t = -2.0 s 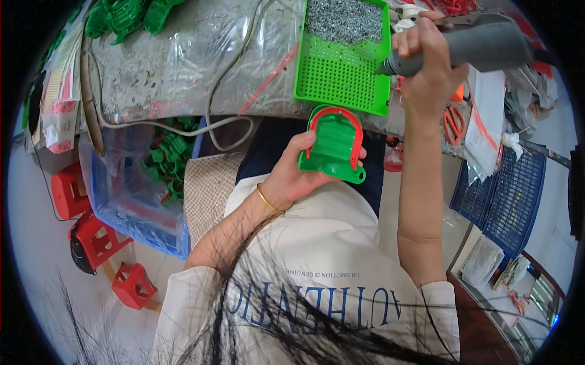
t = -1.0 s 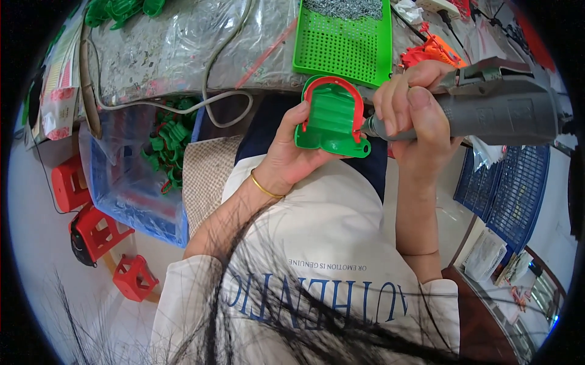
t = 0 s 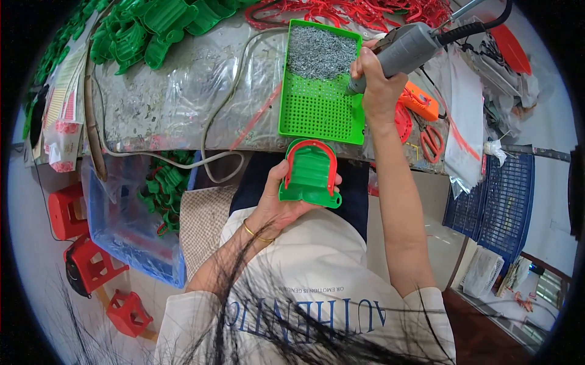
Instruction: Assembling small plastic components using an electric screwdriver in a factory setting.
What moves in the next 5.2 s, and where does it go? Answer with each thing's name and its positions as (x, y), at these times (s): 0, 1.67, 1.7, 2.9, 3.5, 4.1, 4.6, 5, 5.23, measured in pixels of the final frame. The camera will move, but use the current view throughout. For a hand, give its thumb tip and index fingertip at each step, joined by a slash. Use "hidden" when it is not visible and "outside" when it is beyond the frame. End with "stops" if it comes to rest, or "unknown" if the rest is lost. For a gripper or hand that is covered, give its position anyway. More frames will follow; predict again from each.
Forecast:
grey electric screwdriver: (400, 53) (250, 239) (250, 239) (277, 182) (391, 57) (405, 51) (383, 51) (389, 61) (314, 140)
green plastic jaw with red teeth: (311, 174) (309, 181) (309, 181) (304, 174) (288, 133) (296, 159) (314, 179) stops
left hand: (285, 156)/(327, 158) (285, 152)/(320, 148) (286, 152)/(321, 148) (277, 156)/(320, 152) (249, 121)/(298, 99) (263, 137)/(314, 126) (290, 158)/(332, 158) (290, 153)/(335, 158) (288, 150)/(332, 154)
right hand: (363, 50)/(366, 46) (304, 134)/(297, 113) (305, 134)/(298, 114) (334, 108)/(331, 90) (359, 57)/(354, 41) (371, 51)/(372, 41) (352, 51)/(356, 47) (367, 51)/(368, 43) (340, 96)/(334, 77)

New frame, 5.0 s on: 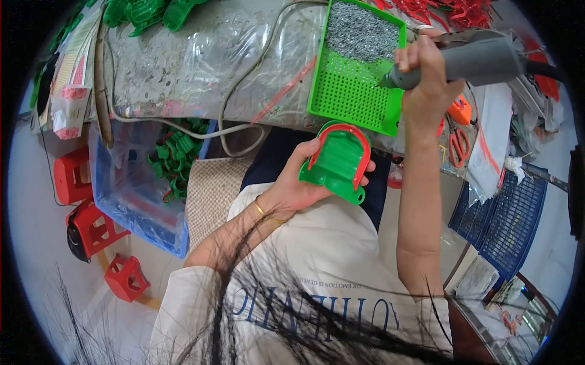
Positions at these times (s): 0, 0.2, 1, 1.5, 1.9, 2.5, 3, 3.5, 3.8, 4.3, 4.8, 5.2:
grey electric screwdriver: (462, 62) (431, 162) (305, 272) (245, 288) hidden hidden hidden hidden hidden hidden hidden hidden
green plastic jaw with red teeth: (337, 162) (338, 161) (336, 175) (333, 174) (184, 176) hidden hidden hidden hidden hidden hidden hidden
green plastic jaw shell: hidden hidden hidden hidden hidden hidden (187, 1) (233, 92) (299, 104) (337, 102) (370, 110) (371, 113)
red U-shaped teeth strip: hidden hidden hidden hidden hidden hidden hidden hidden outside (461, 90) (384, 107) (387, 110)
left hand: (317, 133)/(363, 145) (315, 131)/(361, 141) (318, 135)/(351, 136) (311, 145)/(342, 139) (170, 182)/(179, 172) outside (189, 17)/(174, 6) (215, 95)/(241, 67) (255, 87)/(306, 73) (306, 76)/(354, 74) (342, 98)/(367, 89) (363, 121)/(362, 81)
right hand: (418, 40)/(419, 32) (395, 84)/(389, 61) (345, 125)/(341, 107) (398, 128)/(375, 103) (485, 38)/(473, 14) (481, 49)/(476, 24) (416, 16)/(413, 12) (376, 3)/outside outside (470, 83)/(461, 74) (404, 103)/(399, 97) (398, 102)/(395, 98)

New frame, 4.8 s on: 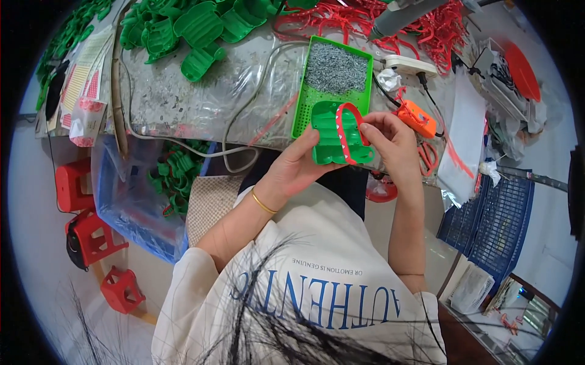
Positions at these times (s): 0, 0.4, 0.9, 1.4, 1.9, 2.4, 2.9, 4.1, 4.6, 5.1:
grey electric screwdriver: (407, 13) (407, 13) (407, 13) (407, 13) (407, 13) (428, 28) (440, 71) (398, 88) (428, 94) (418, 98)
green plastic jaw shell: (336, 134) (336, 136) (334, 137) (335, 141) (326, 152) (330, 171) (331, 163) (326, 158) stops
red U-shaped teeth strip: (349, 130) (352, 133) (351, 132) (339, 129) (328, 138) (333, 158) (333, 148) (328, 143) stops
left hand: (314, 127)/(336, 118) (327, 143)/(332, 112) (333, 150)/(328, 107) (340, 155)/(326, 109) (310, 149)/(327, 117) (314, 161)/(343, 142) (312, 146)/(346, 150) (305, 140)/(344, 150) stops
right hand: (364, 126)/(362, 122) (360, 126)/(359, 123) (356, 127)/(355, 124) (353, 131)/(354, 128) (350, 146)/(354, 131) (417, 41)/(417, 13) (394, 56)/(391, 46) (362, 77)/(368, 73) (389, 72)/(391, 66) (368, 79)/(368, 76)

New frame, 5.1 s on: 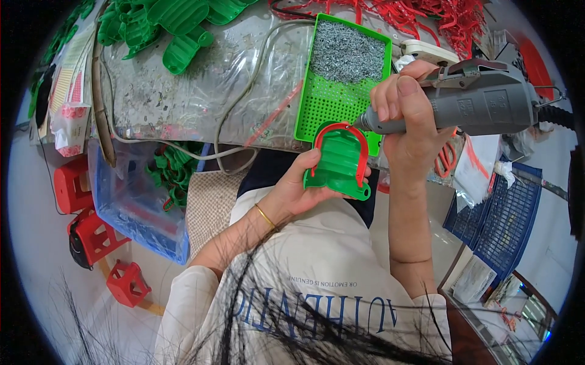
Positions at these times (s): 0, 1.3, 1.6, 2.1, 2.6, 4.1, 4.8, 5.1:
grey electric screwdriver: (457, 104) (420, 78) (420, 78) (478, 123) (467, 161) (419, 69) (439, 78) (464, 126)
left hand: (316, 143)/(357, 147) (313, 140)/(357, 150) (313, 140)/(357, 150) (318, 143)/(356, 145) (317, 143)/(351, 143) (304, 136)/(353, 143) (306, 136)/(353, 143) (309, 132)/(352, 137)
right hand: (401, 76)/(400, 70) (376, 64)/(382, 58) (375, 65)/(380, 60) (440, 93)/(432, 85) (415, 144)/(414, 132) (378, 59)/(384, 56) (396, 59)/(403, 55) (405, 100)/(404, 91)

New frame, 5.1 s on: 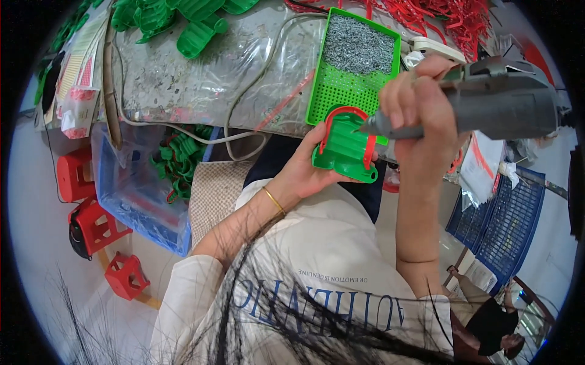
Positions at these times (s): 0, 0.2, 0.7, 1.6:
grey electric screwdriver: (471, 108) (453, 108) (447, 115) (467, 10)
green plastic jaw shell: (346, 146) (344, 149) (331, 152) (304, 156)
red U-shaped teeth strip: (348, 129) (345, 129) (334, 132) (312, 138)
right hand: (416, 79)/(415, 72) (372, 93)/(373, 82) (358, 101)/(362, 93) (421, 70)/(415, 38)

